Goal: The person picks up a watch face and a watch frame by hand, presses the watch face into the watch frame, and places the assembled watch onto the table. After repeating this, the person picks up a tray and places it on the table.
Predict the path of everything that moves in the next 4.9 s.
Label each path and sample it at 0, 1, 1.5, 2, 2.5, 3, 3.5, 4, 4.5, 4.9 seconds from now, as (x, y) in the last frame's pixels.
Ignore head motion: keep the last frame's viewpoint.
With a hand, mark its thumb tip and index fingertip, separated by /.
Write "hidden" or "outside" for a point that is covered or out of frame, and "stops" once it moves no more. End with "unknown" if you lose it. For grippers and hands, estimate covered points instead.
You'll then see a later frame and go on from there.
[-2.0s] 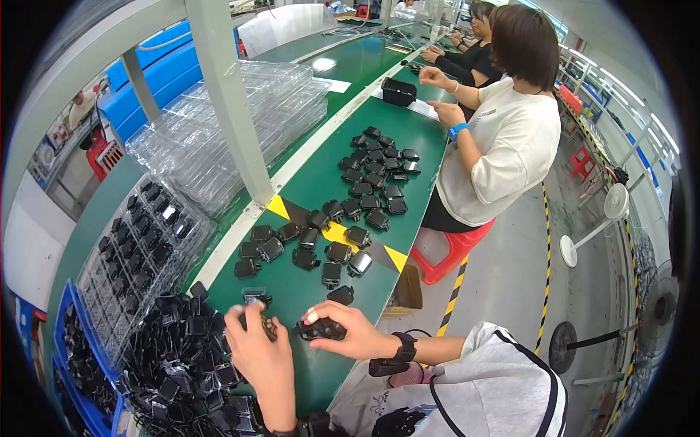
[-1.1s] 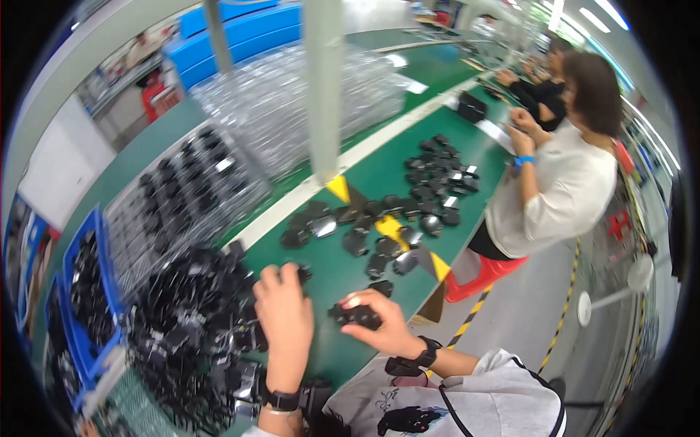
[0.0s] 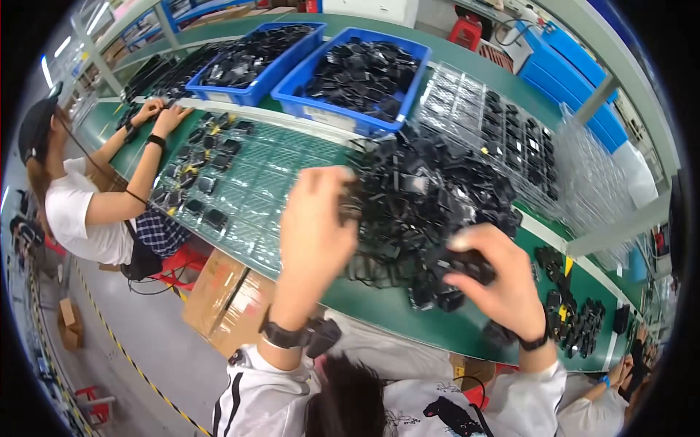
handful of black watches: (465, 265) (265, 142) (265, 127) (269, 126) hidden hidden hidden hidden hidden hidden
handful of black watches: (349, 202) (229, 190) (227, 183) (237, 172) (234, 209) (246, 243) (295, 252) hidden hidden hidden
left hand: (349, 212)/(345, 178) (234, 198)/(226, 177) (228, 187)/(229, 177) (230, 176)/(231, 164) (237, 209)/(237, 187) (253, 243)/(244, 214) (319, 255)/(282, 238) (295, 244)/(282, 237) (312, 211)/(304, 197) (315, 235)/(299, 212)
right hand: (450, 281)/(459, 245) (263, 156)/(263, 141) (267, 143)/(262, 126) (270, 137)/(272, 119) (247, 182)/(241, 171) (235, 185)/(237, 158) (233, 191)/(235, 174) (229, 214)/(233, 200) (236, 196)/(232, 194) (228, 213)/(226, 209)

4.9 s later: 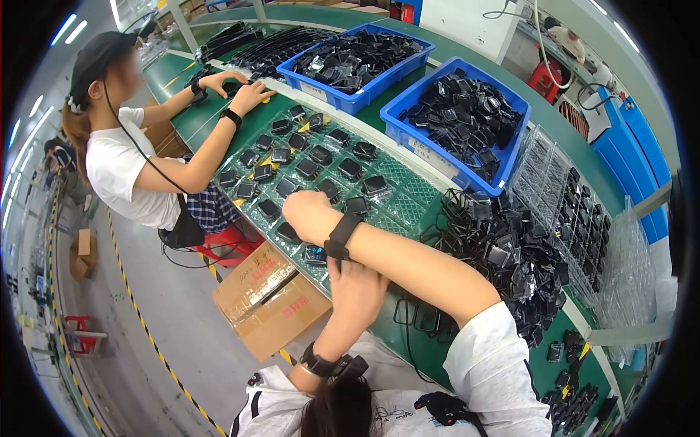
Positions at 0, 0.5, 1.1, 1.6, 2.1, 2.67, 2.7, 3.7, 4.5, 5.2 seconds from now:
black square watch: hidden hidden (547, 343) (547, 343) (547, 343) (550, 345) (550, 342) (446, 212) hidden hidden
left hand: (386, 273)/(375, 246) (371, 278)/(366, 263) (310, 217)/(299, 200) (479, 359)/(502, 330) (476, 355)/(496, 335) (487, 330)/(506, 318) (489, 334)/(508, 324) (500, 355)/(502, 348) (413, 285)/(413, 264) (380, 231)/(372, 218)
right hand: (300, 225)/(298, 219) (300, 215)/(301, 213) (323, 318)/(324, 299) (519, 410)/(529, 404) (501, 363)/(513, 344) (543, 351)/(555, 337) (543, 351)/(553, 337) (450, 223)/(444, 201) (420, 184)/(419, 165) (371, 168)/(373, 164)

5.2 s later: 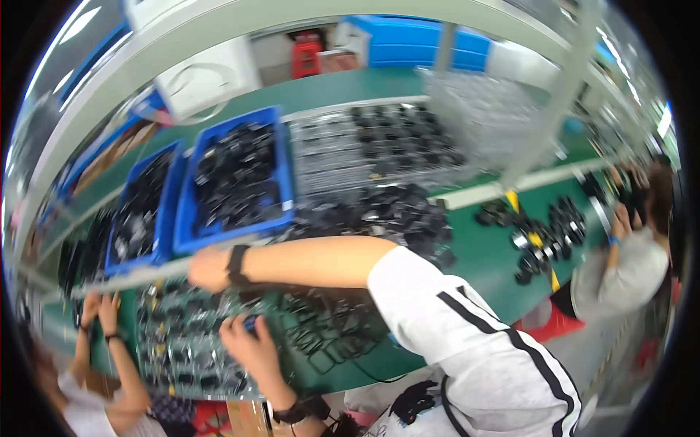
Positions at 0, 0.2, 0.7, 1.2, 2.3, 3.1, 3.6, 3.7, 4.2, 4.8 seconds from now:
clear plastic tray: (487, 107) (487, 107) (497, 106) (435, 114) (207, 336) (208, 335) (204, 325) stops
small stack of black watches: hidden hidden hidden hidden hidden hidden hidden hidden (433, 284) (458, 232)
left hand: (258, 321)/(244, 317) (258, 316)/(243, 312) (234, 330)/(229, 322) (240, 337)/(252, 323) (248, 384)/(220, 391) (235, 388)/(210, 386) (213, 395)/(193, 391) (235, 383)/(214, 380) (420, 332)/(420, 309) (416, 336)/(416, 309)
right hand: (211, 285)/(210, 280) (229, 228)/(233, 216) (475, 104)/(476, 99) (509, 182)/(515, 169) (275, 256)/(262, 266) (291, 262)/(297, 247) (399, 273)/(382, 251) (438, 310)/(424, 291) (438, 295)/(428, 278) (459, 241)/(442, 224)

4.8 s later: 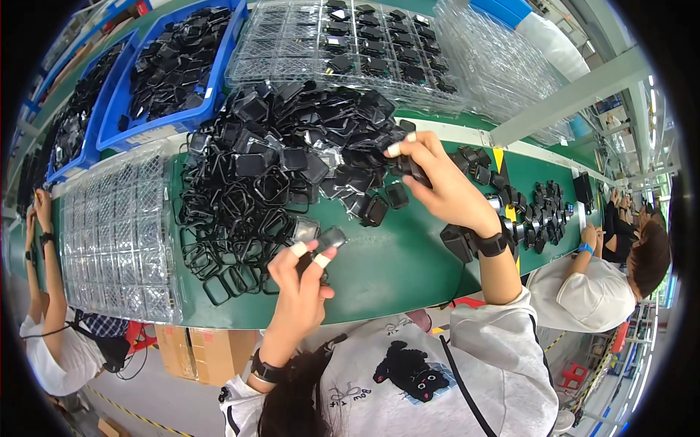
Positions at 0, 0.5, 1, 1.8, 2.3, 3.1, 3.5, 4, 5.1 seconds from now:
small stack of black watches: (410, 167) (212, 211) (150, 209) (155, 229) hidden hidden hidden hidden hidden
black watch frame: hidden hidden hidden hidden hidden (499, 248) (491, 246) (485, 245) (427, 272)
black watch face: hidden hidden hidden hidden hidden hidden (376, 213) (377, 204) (418, 232)
left hand: (331, 282)/(332, 251) (189, 316)/(169, 276) (177, 263)/(141, 245) (180, 272)/(145, 259) (176, 276)/(142, 259) (165, 268)/(125, 254) (362, 240)/(374, 211) (371, 226)/(371, 184) (403, 270)/(397, 198)
right hand: (409, 179)/(391, 150) (229, 225)/(191, 197) (156, 219)/(136, 194) (167, 229)/(152, 229) (151, 248)/(148, 244) (167, 256)/(160, 228) (464, 261)/(470, 247) (473, 262)/(482, 252) (427, 286)/(438, 293)

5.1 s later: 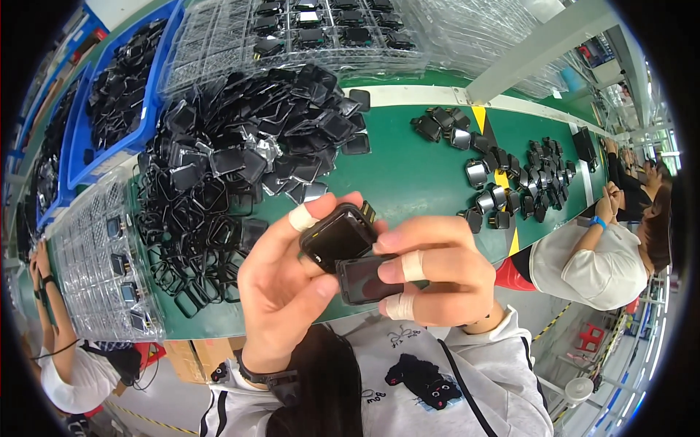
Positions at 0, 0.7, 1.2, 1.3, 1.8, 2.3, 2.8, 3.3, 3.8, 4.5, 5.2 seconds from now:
black watch frame: (370, 279) (342, 251) (342, 256) (344, 260) (345, 262) (359, 244) (399, 196) (392, 119) stops
black watch face: (339, 235) (334, 251) (342, 252) (344, 257) (345, 260) (359, 242) (398, 196) (392, 119) stops
pile of black watches: (472, 158) (472, 158) (472, 158) (472, 158) (472, 158) (472, 158) (472, 158) (469, 173) (459, 184) (396, 208) (389, 192)
left hand: (334, 280)/(319, 191) (338, 284)/(335, 217) (350, 272)/(337, 228) (344, 267)/(332, 240) (348, 277)/(334, 253) (339, 249)/(317, 211) (370, 199)/(379, 175) (440, 122)/(448, 96) (462, 188)/(469, 147) (378, 215)/(376, 158) (531, 172)/(540, 151)
right hand: (378, 292)/(388, 303) (348, 264)/(351, 232) (348, 273)/(354, 234) (352, 284)/(355, 242) (345, 288)/(355, 253) (365, 274)/(375, 234) (428, 227)/(450, 192) (493, 199)/(514, 165) (467, 213)/(484, 169) (413, 224)/(430, 169) (531, 179)/(540, 162)

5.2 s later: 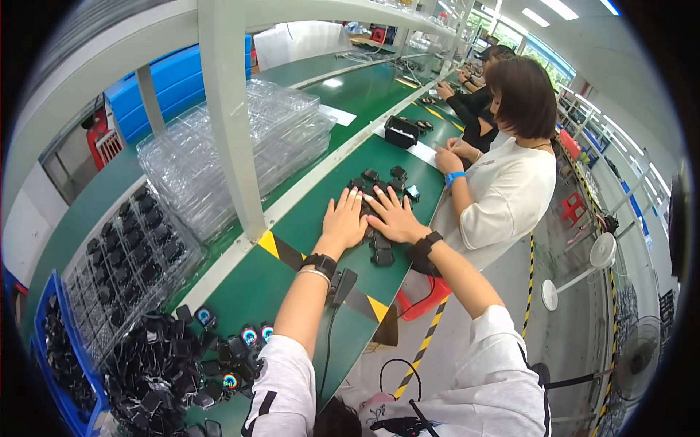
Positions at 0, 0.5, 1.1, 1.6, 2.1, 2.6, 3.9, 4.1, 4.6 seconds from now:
pile of black watches: (374, 213) (349, 245) (268, 297) (264, 293) stops
right hand: (369, 222)/(367, 198) (342, 243)/(341, 213) (268, 292)/(267, 258) (339, 317)/(340, 286) (344, 331)/(341, 320) (355, 316)/(346, 308) (326, 257)/(328, 250) (316, 256)/(318, 251) (282, 255)/(291, 250)

